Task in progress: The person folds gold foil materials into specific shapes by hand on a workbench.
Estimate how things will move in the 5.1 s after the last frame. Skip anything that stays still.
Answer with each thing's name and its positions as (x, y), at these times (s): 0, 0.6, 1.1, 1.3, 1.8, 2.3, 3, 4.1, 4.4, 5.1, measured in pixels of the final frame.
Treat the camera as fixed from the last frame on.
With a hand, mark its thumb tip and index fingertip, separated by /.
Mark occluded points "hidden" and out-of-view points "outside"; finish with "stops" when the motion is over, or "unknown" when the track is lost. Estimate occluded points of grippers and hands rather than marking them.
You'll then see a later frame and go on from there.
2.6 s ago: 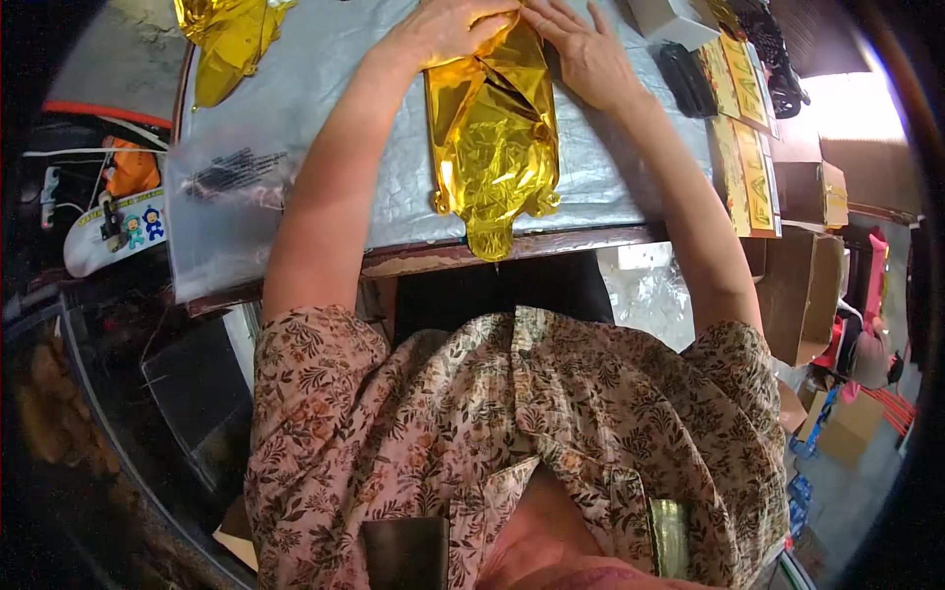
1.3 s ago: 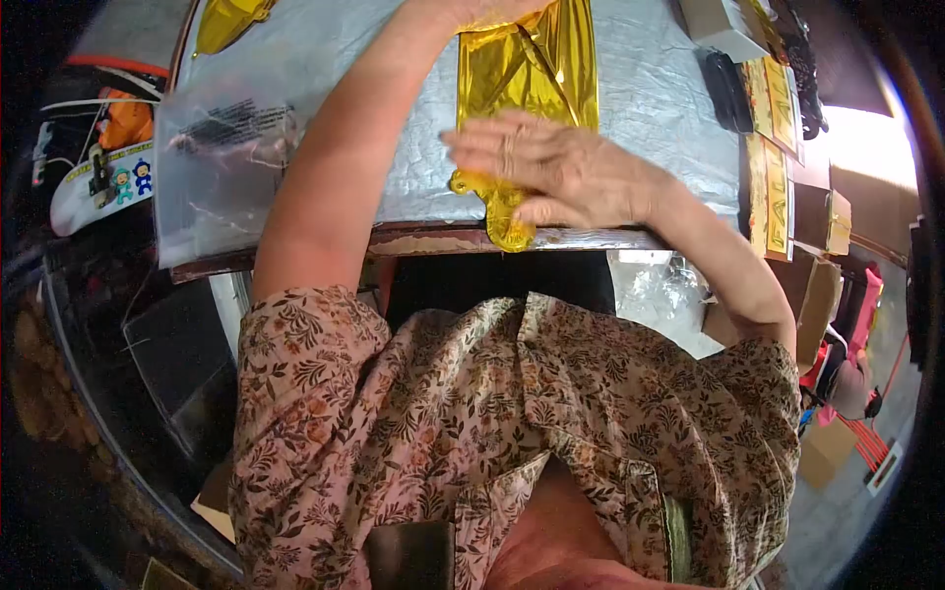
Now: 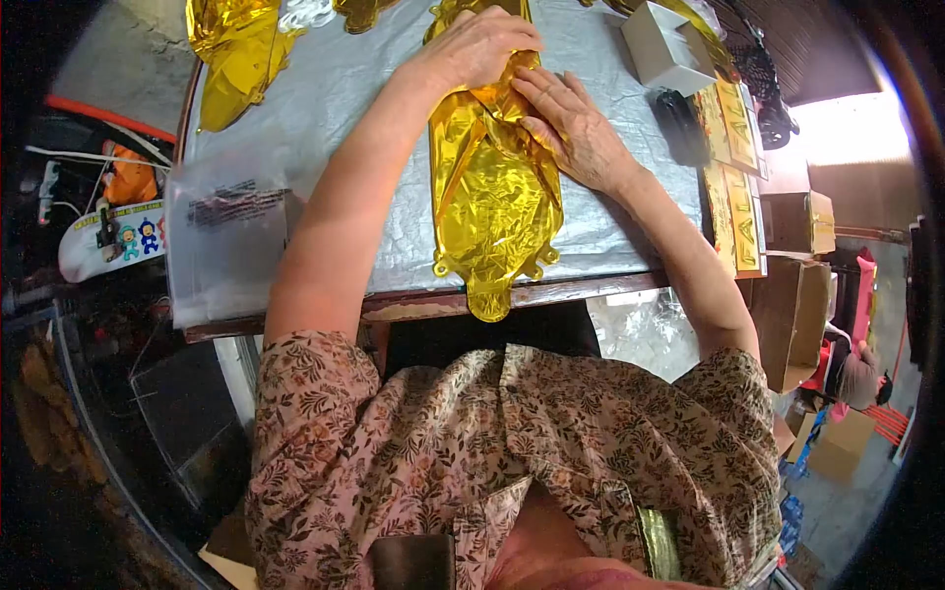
gold foil balloon: (492, 145) (492, 136) (494, 130) (496, 129) (492, 126) (494, 128) (495, 138) (495, 143) (490, 156) (493, 124)
left hand: (515, 45)/(539, 39) (509, 46)/(538, 44) (518, 47)/(532, 41) (523, 50)/(536, 39) (416, 28)/(432, 12) (444, 51)/(447, 26) (502, 33)/(516, 20) (514, 46)/(531, 43) stops
right hand: (528, 121)/(517, 79) (520, 164)/(506, 104) (527, 199)/(509, 133) (535, 149)/(520, 98) (539, 81)/(532, 52) (538, 84)/(533, 53) (536, 84)/(530, 52) (519, 311)/(456, 260) (479, 160)/(444, 114) (480, 182)/(441, 124)

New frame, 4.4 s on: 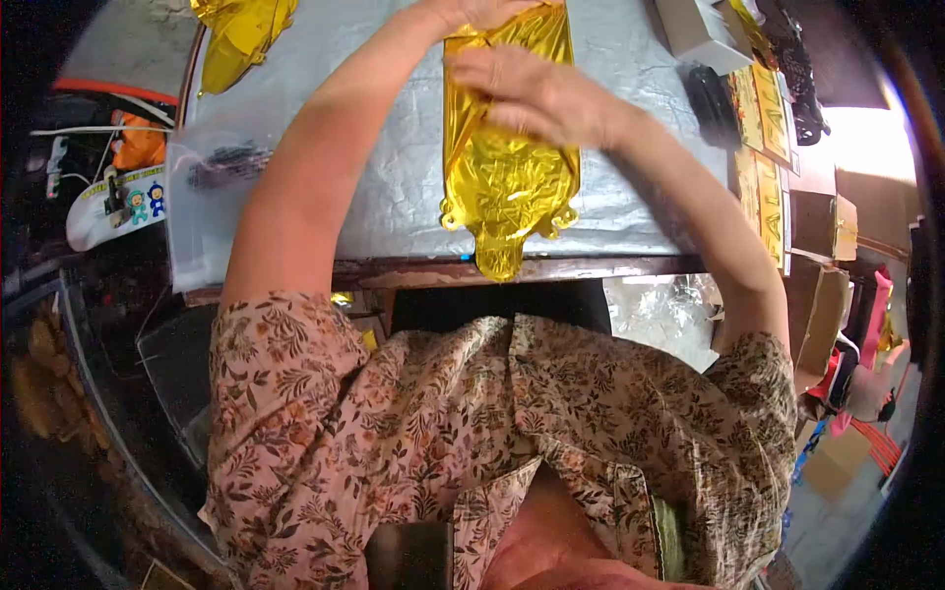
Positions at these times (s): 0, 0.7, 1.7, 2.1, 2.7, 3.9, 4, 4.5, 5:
gold foil balloon: (506, 118) (510, 84) (502, 86) (511, 83) (504, 104) (512, 97) (513, 96) (504, 25) (519, 25)
left hand: (536, 5)/(554, 2) (538, 6)/(559, 2) outside outside (556, 1)/outside (478, 87)/(532, 55) (489, 94)/(535, 53) (487, 49)/(471, 23) (487, 3)/outside
right hand: (491, 121)/(455, 71) (492, 144)/(452, 81) unknown

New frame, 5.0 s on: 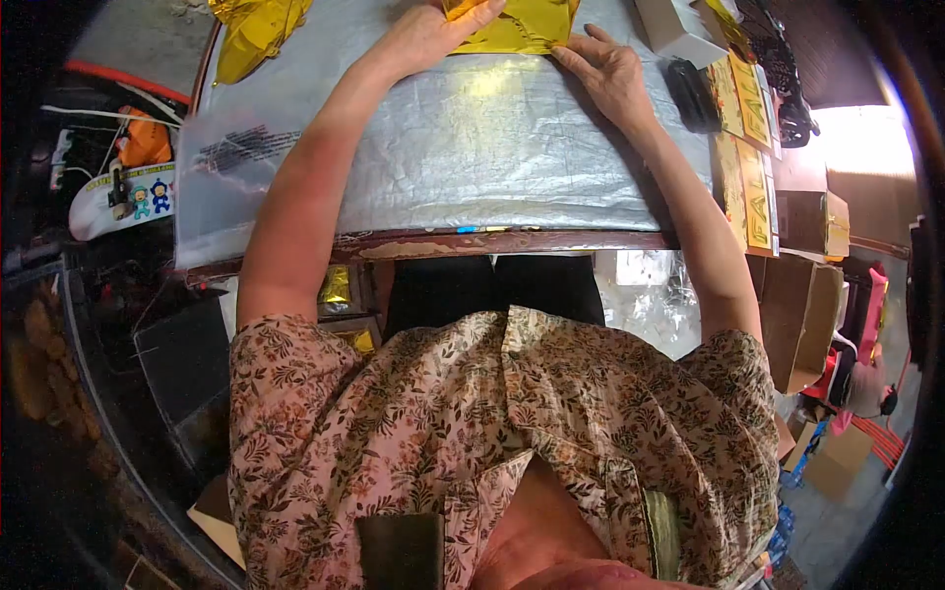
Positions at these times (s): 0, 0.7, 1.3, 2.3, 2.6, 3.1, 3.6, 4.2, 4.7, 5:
left hand: (482, 5)/outside (468, 42)/(444, 43) (457, 40)/(439, 43) (454, 43)/(443, 43) (454, 48)/(443, 49) (458, 56)/(439, 57) (465, 58)/(449, 55) (461, 57)/(448, 53) stops
right hand: (557, 56)/(556, 41) (557, 46)/(556, 36) (546, 34)/(555, 34) (553, 37)/(565, 42) (542, 41)/(553, 43) (548, 48)/(560, 51) (545, 46)/(553, 50) (544, 52)/(565, 60) (546, 51)/(558, 35) (549, 46)/(558, 39)

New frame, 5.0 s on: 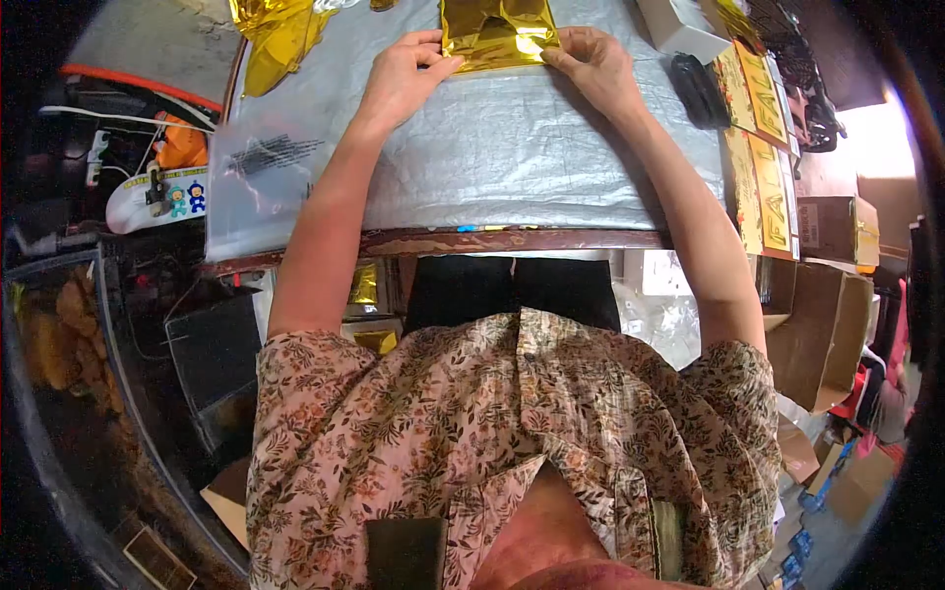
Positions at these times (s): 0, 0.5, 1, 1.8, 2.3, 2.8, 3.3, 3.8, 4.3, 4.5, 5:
gold foil balloon: (499, 31) (496, 25) (493, 35) (490, 36) (487, 33) (499, 33) (495, 29) (484, 22) outside (505, 109) (508, 121)
left hand: (459, 61)/(448, 61) (457, 61)/(442, 65) (460, 77)/(438, 86) (491, 54)/(472, 16) (496, 59)/(473, 15) (498, 59)/(471, 12) (500, 59)/(468, 11) (462, 26)/outside (442, 25)/(450, 10) (437, 51)/(463, 44) (435, 62)/(452, 25)
right hand: (547, 50)/(557, 43) (550, 49)/(560, 45) (551, 60)/(562, 58) (542, 69)/(553, 33) (527, 91)/(531, 44) (555, 48)/(556, 44) (535, 47)/(547, 46) (526, 35)/(534, 44) (559, 24)/outside (571, 57)/(549, 41) (582, 61)/(563, 37)

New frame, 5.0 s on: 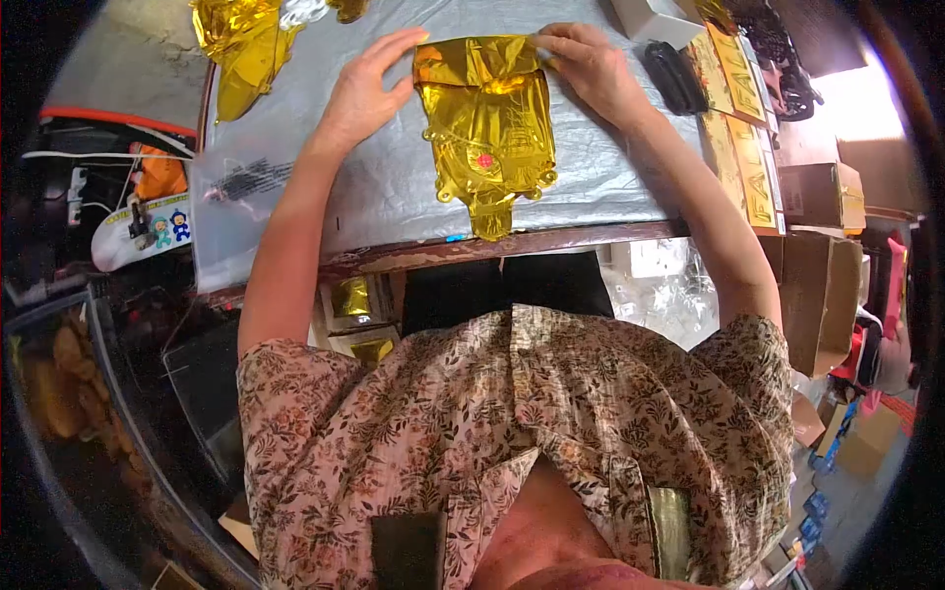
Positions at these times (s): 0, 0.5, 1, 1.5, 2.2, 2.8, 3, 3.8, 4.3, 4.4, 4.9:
gold foil balloon: (486, 125) (492, 127) (490, 128) (480, 102) (489, 113) stops
left hand: (408, 73)/(422, 33) (411, 77)/(440, 32) (452, 69)/(466, 31) (435, 16)/(446, 11) (459, 12)/(459, 8) (450, 6)/outside (458, 6)/outside (453, 4)/outside (453, 6)/outside outside (458, 3)/outside
right hand: (555, 58)/(535, 35) (540, 56)/(517, 42) (537, 38)/(527, 26) (526, 26)/(520, 20) (520, 23)/(518, 19) (525, 32)/(526, 31) (523, 43)/(528, 37) (528, 51)/(533, 50) (492, 128)/(473, 71) (493, 121)/(470, 72) (531, 40)/(527, 37)

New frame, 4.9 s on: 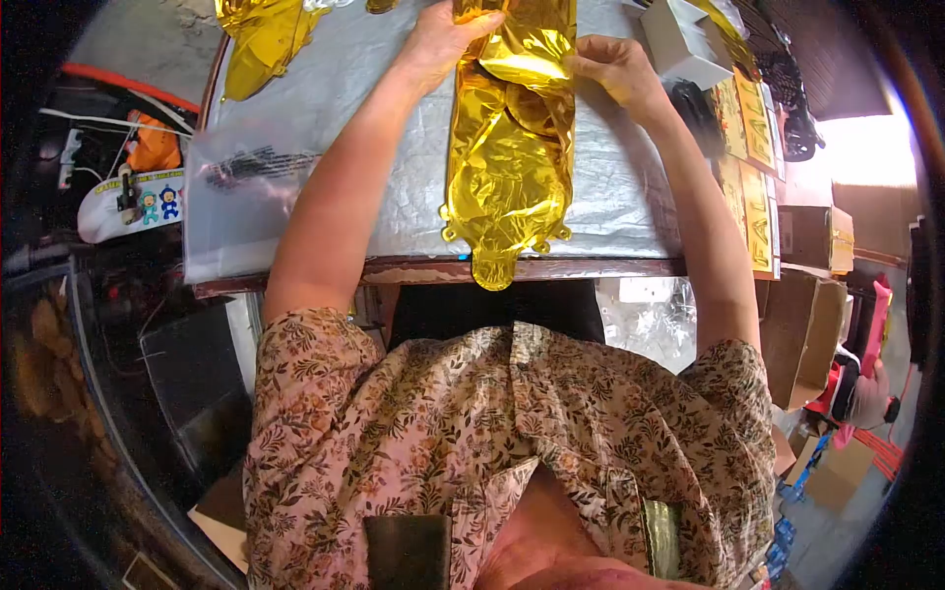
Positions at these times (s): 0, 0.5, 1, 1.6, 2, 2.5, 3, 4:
gold foil balloon: (512, 127) (513, 120) (515, 117) (513, 115) (503, 141) (521, 161) (530, 175) (525, 183)
left hand: (501, 12)/outside (469, 43)/(478, 39) (460, 43)/(463, 38) (462, 49)/(468, 27) (467, 56)/(474, 29) (462, 63)/(490, 52) (463, 95)/(493, 81) (536, 112)/(552, 78)
right hand: (565, 61)/(561, 57) (563, 59)/(561, 57) (563, 57)/(559, 58) (564, 56)/(559, 52) (567, 68)/(564, 56) (574, 78)/(570, 67) (587, 93)/(576, 69) (600, 120)/(573, 86)

